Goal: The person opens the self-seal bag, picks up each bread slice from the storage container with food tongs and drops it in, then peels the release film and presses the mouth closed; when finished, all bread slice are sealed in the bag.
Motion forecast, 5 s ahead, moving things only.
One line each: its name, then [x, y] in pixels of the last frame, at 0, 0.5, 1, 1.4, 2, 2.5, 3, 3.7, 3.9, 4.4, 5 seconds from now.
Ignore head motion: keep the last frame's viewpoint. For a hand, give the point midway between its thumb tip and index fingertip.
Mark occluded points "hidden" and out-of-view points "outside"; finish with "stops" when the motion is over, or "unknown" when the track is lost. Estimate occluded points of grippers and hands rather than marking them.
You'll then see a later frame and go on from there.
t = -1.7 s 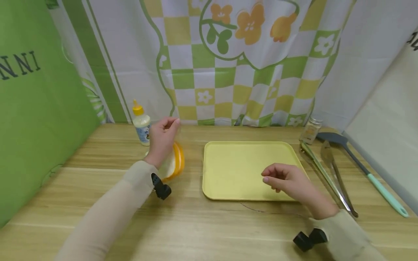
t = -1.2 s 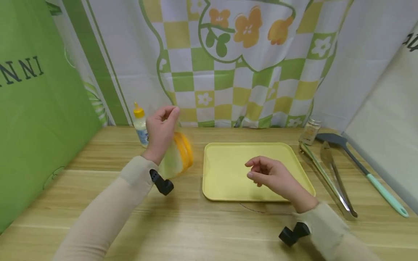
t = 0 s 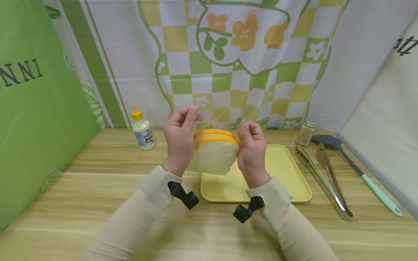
clear self-seal bag with bread slices: [215, 146] [216, 151] [220, 154] [222, 155] [223, 158] [224, 166] [226, 169] [225, 171] [225, 170] [223, 166] [215, 168]
left hand: [200, 109] [199, 116] [190, 119] [187, 121] [189, 127] [188, 134] [187, 141] [184, 145] [188, 146] [187, 144] [203, 139]
right hand: [245, 125] [243, 126] [251, 126] [254, 124] [261, 124] [262, 129] [266, 135] [267, 136] [263, 139] [263, 139] [256, 132]

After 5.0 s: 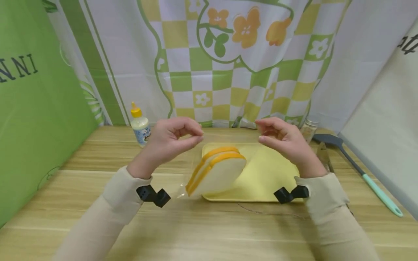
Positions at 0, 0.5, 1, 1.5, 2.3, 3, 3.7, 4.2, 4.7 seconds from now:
clear self-seal bag with bread slices: [215, 168] [212, 172] [209, 173] [201, 169] [197, 167] [198, 168] [204, 170] [196, 167] [176, 164]
left hand: [203, 138] [210, 139] [205, 140] [194, 134] [174, 132] [185, 133] [202, 135] [191, 129] [157, 125]
right hand: [257, 131] [213, 144] [216, 153] [230, 153] [244, 150] [244, 150] [214, 141] [221, 141] [220, 140]

